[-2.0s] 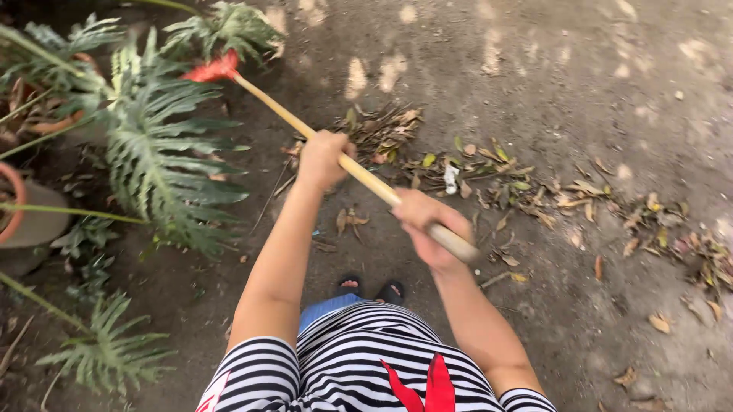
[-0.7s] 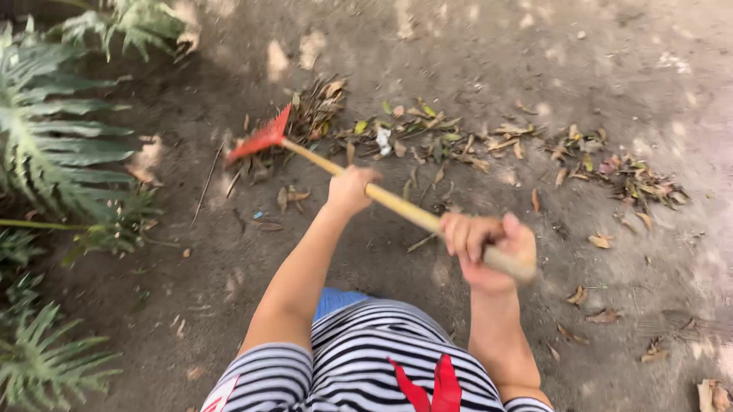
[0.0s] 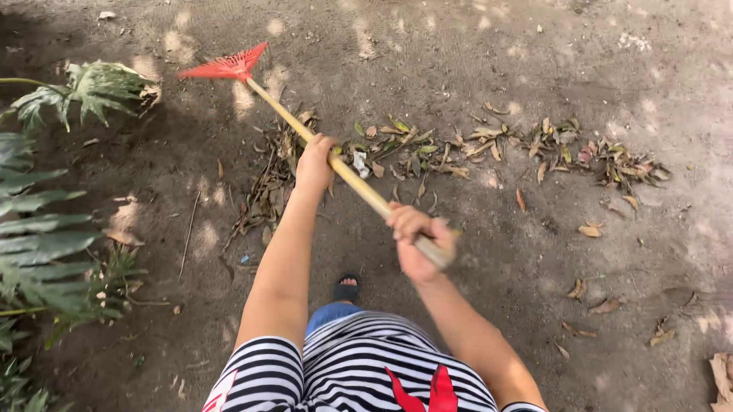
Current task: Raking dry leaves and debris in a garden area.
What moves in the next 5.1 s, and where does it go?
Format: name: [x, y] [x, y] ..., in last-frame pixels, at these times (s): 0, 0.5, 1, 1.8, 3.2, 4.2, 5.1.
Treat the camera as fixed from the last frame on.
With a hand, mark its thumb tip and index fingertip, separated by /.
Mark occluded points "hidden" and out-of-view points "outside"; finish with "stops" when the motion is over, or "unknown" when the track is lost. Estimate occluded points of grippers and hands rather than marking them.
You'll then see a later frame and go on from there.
red rake with wooden handle: [302, 130] [315, 140] [318, 150] [310, 185] [255, 236] [176, 210] [202, 216]
left hand: [334, 159]/[336, 143] [353, 172]/[344, 171] [360, 182]/[350, 179] [383, 205]/[371, 207] [338, 234]/[325, 241] [242, 212]/[233, 215] [276, 205]/[264, 218]
right hand: [438, 215]/[412, 241] [414, 193]/[391, 221] [432, 199]/[407, 229] [537, 292]/[493, 319] [466, 266]/[416, 317] [309, 236]/[298, 254] [347, 193]/[334, 234]

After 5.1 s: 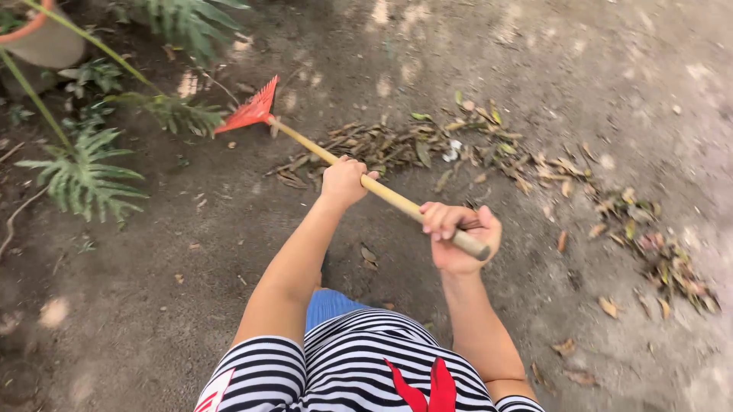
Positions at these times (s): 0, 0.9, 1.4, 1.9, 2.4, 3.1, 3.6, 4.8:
red rake with wooden handle: [324, 154] [451, 207] [470, 120] [484, 127] [547, 178] [653, 223] [594, 141] [562, 199]
left hand: [378, 176]/[359, 181] [492, 261]/[491, 256] [470, 164]/[462, 157] [486, 180]/[479, 176] [542, 233]/[525, 228] [626, 288]/[607, 273] [556, 182]/[567, 179] [549, 239]/[532, 237]
right hand: [487, 208]/[451, 239] outside [534, 256]/[494, 251] [554, 230]/[517, 230] [679, 333]/[621, 322] outside [564, 256]/[568, 264] [576, 291]/[566, 307]

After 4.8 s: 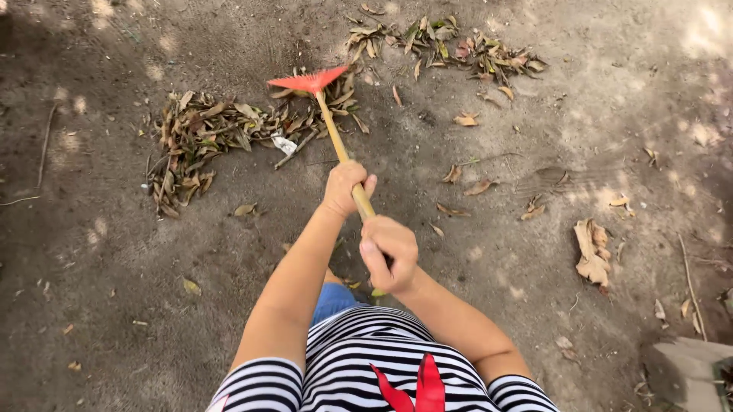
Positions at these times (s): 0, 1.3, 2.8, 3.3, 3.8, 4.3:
red rake with wooden handle: [340, 150] [202, 207] [222, 317] [147, 257] [138, 210] [146, 218]
left hand: [373, 176]/[360, 184] [256, 227]/[249, 221] [318, 294]/[300, 309] [242, 250]/[228, 264] [215, 227]/[196, 214] [222, 225]/[212, 234]
right hand: [368, 239]/[372, 254] [222, 309]/[239, 313] outside outside [181, 305]/[197, 306] [192, 330]/[214, 334]

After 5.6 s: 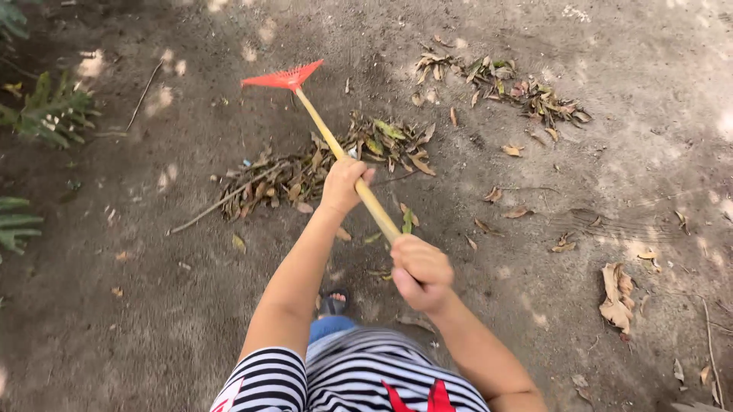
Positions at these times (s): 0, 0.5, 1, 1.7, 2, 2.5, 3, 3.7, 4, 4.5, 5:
red rake with wooden handle: [337, 149] [334, 135] [355, 127] [378, 141] [415, 159] [461, 190] [384, 128] [325, 147] [339, 147] [351, 169] [334, 150]
left hand: [370, 171]/[360, 177] [360, 174]/[353, 164] [383, 162]/[376, 160] [398, 185]/[390, 182] [431, 197]/[419, 199] [494, 242]/[475, 241] [406, 160]/[394, 164] [348, 173]/[339, 175] [364, 172]/[356, 177] [398, 187]/[385, 198] [379, 168]/[367, 179]
right hand: [397, 269]/[403, 274] [368, 228]/[384, 237] [418, 237]/[431, 247] [413, 233]/[430, 248] [464, 257]/[479, 277] outside [464, 254]/[459, 249] [367, 225]/[388, 235] [394, 226]/[417, 238] [533, 257]/[526, 265] [484, 250]/[485, 263]

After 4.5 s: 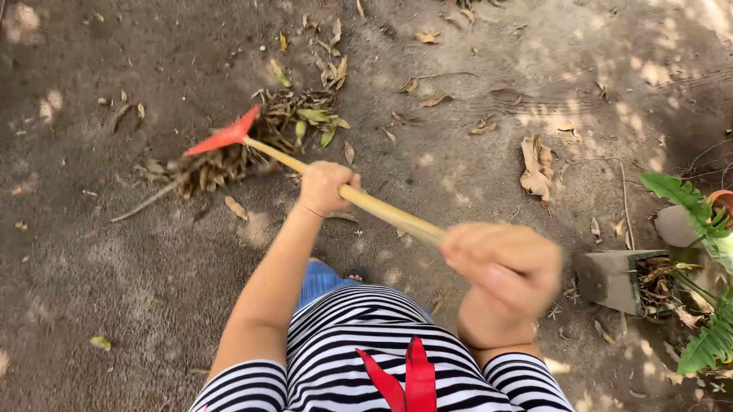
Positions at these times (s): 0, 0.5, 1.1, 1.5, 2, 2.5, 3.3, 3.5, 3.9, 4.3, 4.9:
red rake with wooden handle: [298, 166] [278, 145] [243, 146] [229, 139] [271, 151] [341, 183] [444, 81] [455, 45] [504, 3] outside outside
left hand: [359, 176]/[345, 188] [338, 155]/[326, 167] [310, 155]/[302, 161] [275, 169]/[268, 155] [330, 168]/[317, 180] [407, 198]/[387, 212] [462, 130]/[445, 137] [465, 102]/[447, 109] [498, 72]/[481, 77] [512, 33]/[495, 39] outside
right hand: [479, 271]/[474, 277] [430, 264]/[434, 274] [388, 227]/[392, 243] [315, 220]/[321, 230] [397, 223]/[401, 247] [568, 366]/[577, 376] [563, 309]/[562, 319] [563, 258]/[570, 272] [638, 188]/[646, 209] [664, 111]/[670, 135] outside/[598, 26]

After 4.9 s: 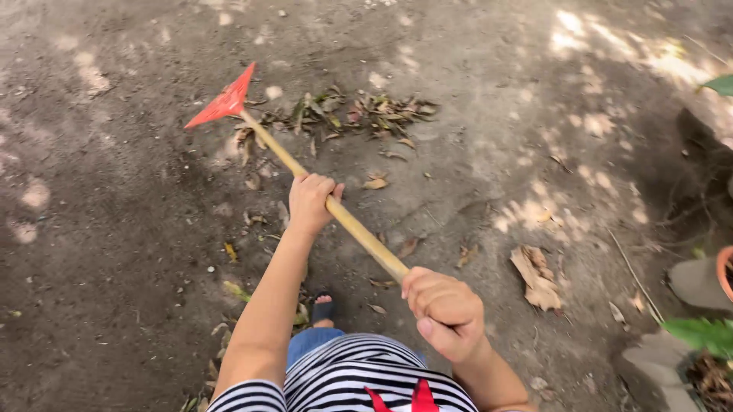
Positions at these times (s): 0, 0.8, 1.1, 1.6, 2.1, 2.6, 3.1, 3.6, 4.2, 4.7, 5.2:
red rake with wooden handle: [294, 167] [288, 129] [297, 147] [305, 234] [317, 304] outside outside outside [376, 273] [380, 165] [397, 137]
left hand: [342, 187]/[329, 194] [326, 160]/[312, 152] [325, 174]/[318, 175] [318, 255]/[318, 259] [332, 368]/[331, 373] outside outside outside [378, 356]/[372, 369] [366, 194]/[351, 209] [379, 147]/[372, 156]
right hand: [417, 327]/[440, 330] [313, 192]/[326, 201] [314, 218]/[319, 219] [308, 227]/[299, 221] [320, 280]/[306, 261] [277, 379]/[261, 366] outside [322, 356]/[311, 352] [382, 231]/[377, 227] [395, 152]/[390, 143] [414, 126]/[414, 128]

